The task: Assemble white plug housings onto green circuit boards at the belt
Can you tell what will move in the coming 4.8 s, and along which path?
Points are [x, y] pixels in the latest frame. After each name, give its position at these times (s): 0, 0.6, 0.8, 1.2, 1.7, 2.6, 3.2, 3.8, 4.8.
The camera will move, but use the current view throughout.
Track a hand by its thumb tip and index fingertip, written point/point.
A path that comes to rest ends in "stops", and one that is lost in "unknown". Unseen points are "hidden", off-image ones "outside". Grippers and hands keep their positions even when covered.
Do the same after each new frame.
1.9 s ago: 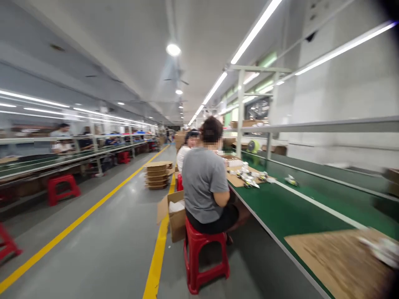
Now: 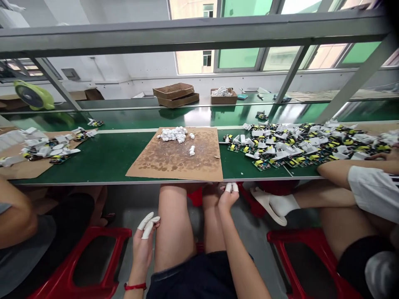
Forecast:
left hand: [154, 221]/[151, 215] [121, 241]/[118, 233] [139, 227]/[135, 221] [156, 174]/[153, 166] [156, 167]/[149, 160] [175, 187]/[173, 182] [197, 208]/[196, 204] [201, 212]/[201, 209] [206, 212]/[207, 212]
right hand: [229, 183]/[225, 186] [249, 196]/[248, 193] [261, 191]/[260, 187] [244, 172]/[243, 171] [247, 175]/[247, 174] [241, 211]/[236, 212] [226, 212]/[220, 212] [232, 218]/[226, 222] [230, 208]/[225, 209]

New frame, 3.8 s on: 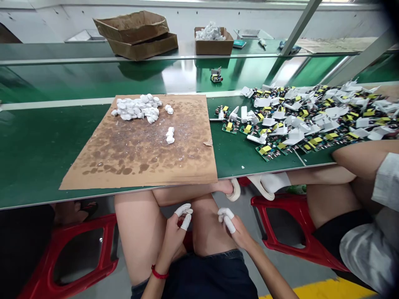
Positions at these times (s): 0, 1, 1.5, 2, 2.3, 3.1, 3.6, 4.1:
left hand: [189, 214]/[189, 207] [194, 210]/[196, 206] [188, 219]/[190, 218] [154, 219]/[155, 213] [142, 222]/[141, 217] [112, 226]/[110, 221] [104, 221]/[101, 214] [184, 100]/[190, 96]
right hand: [225, 216]/[217, 218] [222, 201]/[216, 200] [222, 203]/[218, 198] [204, 188]/[196, 184] [191, 191]/[185, 188] [171, 226]/[174, 230] [194, 248]/[189, 266] [246, 174]/[236, 170]

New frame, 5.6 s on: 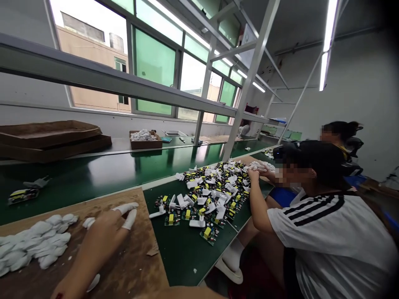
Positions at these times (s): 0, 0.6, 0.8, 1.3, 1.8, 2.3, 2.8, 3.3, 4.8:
green circuit board with white plug: [161, 202] [148, 198] [143, 196] [125, 190] [86, 214] [87, 217] [113, 215] [112, 219] [109, 235]
white putty lump: [96, 267] [96, 267] [96, 267] [96, 267] [96, 267] [101, 262] hidden hidden [117, 234]
left hand: [132, 211]/[136, 207] [121, 214]/[128, 211] [120, 215]/[126, 212] [122, 204]/[138, 205] [72, 208]/[94, 205] [75, 210]/[93, 210] [113, 217]/[118, 207] [116, 221]/[120, 200] [114, 248]/[129, 205]
right hand: outside/[134, 279] [160, 207]/[157, 201] [157, 211]/[156, 204] [130, 193]/[136, 188] [104, 257]/[85, 273] [105, 262]/[100, 264] [122, 214]/[126, 203] [121, 217]/[120, 214] [109, 231]/[112, 209]

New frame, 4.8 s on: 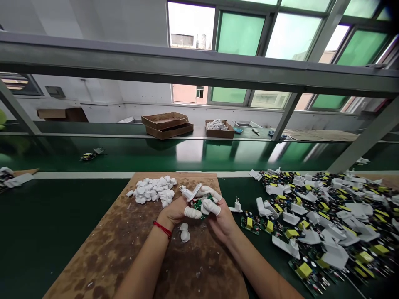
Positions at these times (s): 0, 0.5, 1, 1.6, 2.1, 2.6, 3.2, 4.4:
green circuit board with white plug: [199, 203] [199, 204] [205, 199] [203, 191] [206, 197] [170, 176] [185, 181] [201, 194]
left hand: [205, 219]/[214, 185] [206, 215]/[213, 188] [209, 195]/[211, 183] [217, 196]/[211, 179] [223, 215]/[221, 192] [177, 171]/[176, 165] [194, 180]/[194, 177] [206, 204]/[201, 173]
right hand: [202, 202]/[201, 184] [208, 193]/[198, 181] [207, 191]/[203, 178] [208, 191]/[206, 177] [211, 199]/[206, 181] [196, 219]/[183, 217] [183, 227]/[190, 226] [213, 186]/[212, 179]

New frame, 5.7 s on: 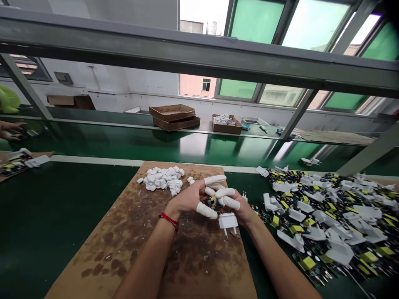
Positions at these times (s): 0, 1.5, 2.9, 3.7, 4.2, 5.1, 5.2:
green circuit board with white plug: [216, 206] [218, 206] [217, 192] [219, 194] [199, 184] [205, 158] [205, 158]
white putty lump: hidden [222, 201] [221, 188] [222, 190] hidden hidden hidden
left hand: [216, 226]/[227, 176] [216, 225]/[225, 172] [219, 204]/[218, 166] [226, 206]/[224, 175] [199, 179]/[201, 179] [189, 167]/[193, 158] [193, 168]/[196, 159]
right hand: [224, 201]/[218, 199] [227, 196]/[214, 198] [233, 180]/[212, 181] [225, 179]/[222, 184] [228, 176]/[218, 180] [223, 181]/[217, 181] [241, 182]/[237, 176]

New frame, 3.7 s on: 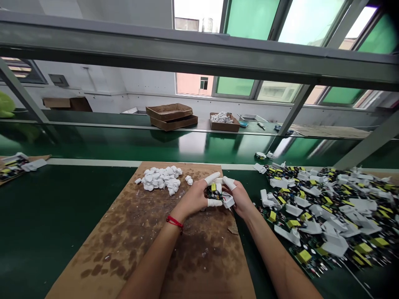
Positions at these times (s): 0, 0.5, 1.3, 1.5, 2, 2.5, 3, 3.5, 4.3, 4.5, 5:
green circuit board with white plug: [215, 192] [195, 183] [201, 156] stops
green circuit board with white plug: [267, 198] [267, 198] [267, 198] [267, 198] [258, 191] [248, 184] [222, 198] [188, 167] [198, 172] [201, 174] [207, 179]
white putty lump: [203, 206] [203, 206] [203, 206] [203, 206] [203, 206] [203, 206] [203, 206] [203, 206] [212, 192] [223, 187] hidden
left hand: [222, 204]/[220, 173] [196, 178]/[198, 177] [186, 166]/[189, 157] [189, 167]/[192, 158] [190, 168]/[193, 159] [194, 170]/[197, 163] [220, 189]/[227, 189] [187, 164]/[191, 158] [195, 166]/[197, 161] [203, 173]/[203, 163] [215, 189]/[213, 173]
right hand: [222, 177]/[219, 182] [224, 174]/[215, 178] [219, 179]/[214, 179] [238, 179]/[234, 173] [253, 182]/[252, 182] [254, 170]/[247, 165] [260, 171]/[243, 168] [210, 191]/[203, 188] [214, 192]/[210, 194] [227, 189]/[222, 189] [216, 183]/[213, 178]

